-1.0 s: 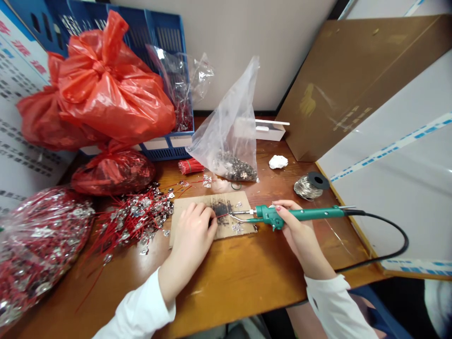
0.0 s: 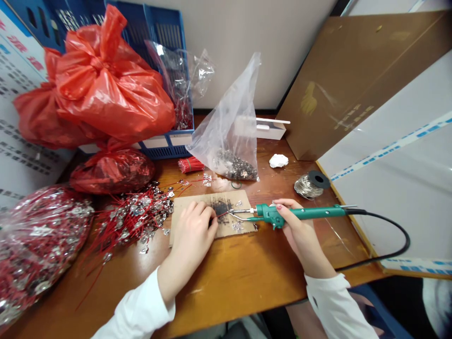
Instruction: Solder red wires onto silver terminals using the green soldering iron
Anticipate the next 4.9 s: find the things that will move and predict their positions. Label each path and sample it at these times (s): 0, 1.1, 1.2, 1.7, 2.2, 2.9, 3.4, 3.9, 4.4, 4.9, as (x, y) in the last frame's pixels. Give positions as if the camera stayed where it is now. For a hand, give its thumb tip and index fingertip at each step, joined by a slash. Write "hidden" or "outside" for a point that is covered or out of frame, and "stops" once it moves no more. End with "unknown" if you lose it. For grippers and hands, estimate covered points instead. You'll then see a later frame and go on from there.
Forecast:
short red wire: (220, 216) (219, 214) (219, 214) (219, 212) (219, 211) (219, 209) (214, 212) (114, 222) hidden hidden
small silver terminal: (230, 207) (230, 207) (230, 207) (230, 207) (230, 207) (230, 206) (226, 208) (129, 220) hidden hidden
left hand: (214, 217)/(213, 222) (213, 214)/(212, 218) (214, 213)/(212, 217) (214, 210)/(211, 213) (214, 208)/(212, 212) (213, 208)/(212, 211) (206, 213)/(207, 219) (113, 222)/(118, 225) (115, 225)/(120, 225) (147, 228)/(152, 228)
right hand: (277, 204)/(277, 203) (277, 204)/(278, 203) (277, 204)/(278, 203) (276, 204)/(277, 204) (276, 204)/(277, 203) (287, 199)/(285, 199) (288, 199)/(285, 198) (287, 199)/(284, 198) (287, 199)/(283, 198) (290, 199)/(286, 198)

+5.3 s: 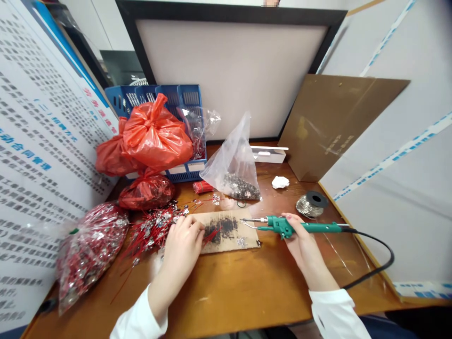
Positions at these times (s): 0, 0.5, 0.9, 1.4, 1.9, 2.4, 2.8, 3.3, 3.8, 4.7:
green soldering iron: (297, 227) (304, 226) (306, 226) (308, 225) (305, 225) (306, 225) (305, 226) (304, 226) (303, 226) (294, 227)
left hand: (200, 226)/(201, 232) (233, 233)/(233, 238) (239, 232)/(239, 234) (242, 221)/(242, 227) (232, 223)/(233, 228) (230, 222)/(231, 228) (232, 223)/(232, 228) (231, 224)/(231, 230) (224, 217)/(225, 222) (210, 234)/(209, 240)
right hand: (287, 215)/(285, 215) (297, 212)/(294, 213) (300, 212)/(298, 213) (301, 213)/(299, 214) (300, 212)/(298, 213) (299, 213)/(298, 213) (298, 214)/(297, 214) (298, 213)/(296, 213) (297, 212)/(296, 213) (283, 216)/(283, 216)

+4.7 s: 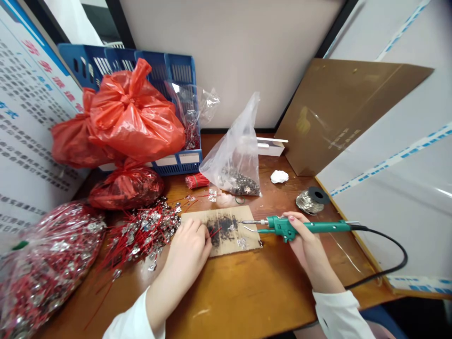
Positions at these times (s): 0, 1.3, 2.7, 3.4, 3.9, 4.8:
green soldering iron: (300, 227) (299, 229) (293, 236) (293, 236) (294, 233) (299, 238)
short red wire: (211, 235) (217, 230) (220, 230) (220, 230) (220, 230) (216, 242)
left hand: (207, 236)/(206, 243) (209, 230)/(211, 235) (213, 230)/(213, 237) (212, 231)/(213, 237) (212, 230)/(212, 237) (212, 251)/(212, 253)
right hand: (290, 216)/(287, 215) (287, 218)/(284, 216) (275, 229)/(271, 225) (273, 230)/(272, 225) (275, 228)/(274, 222) (298, 226)/(287, 223)

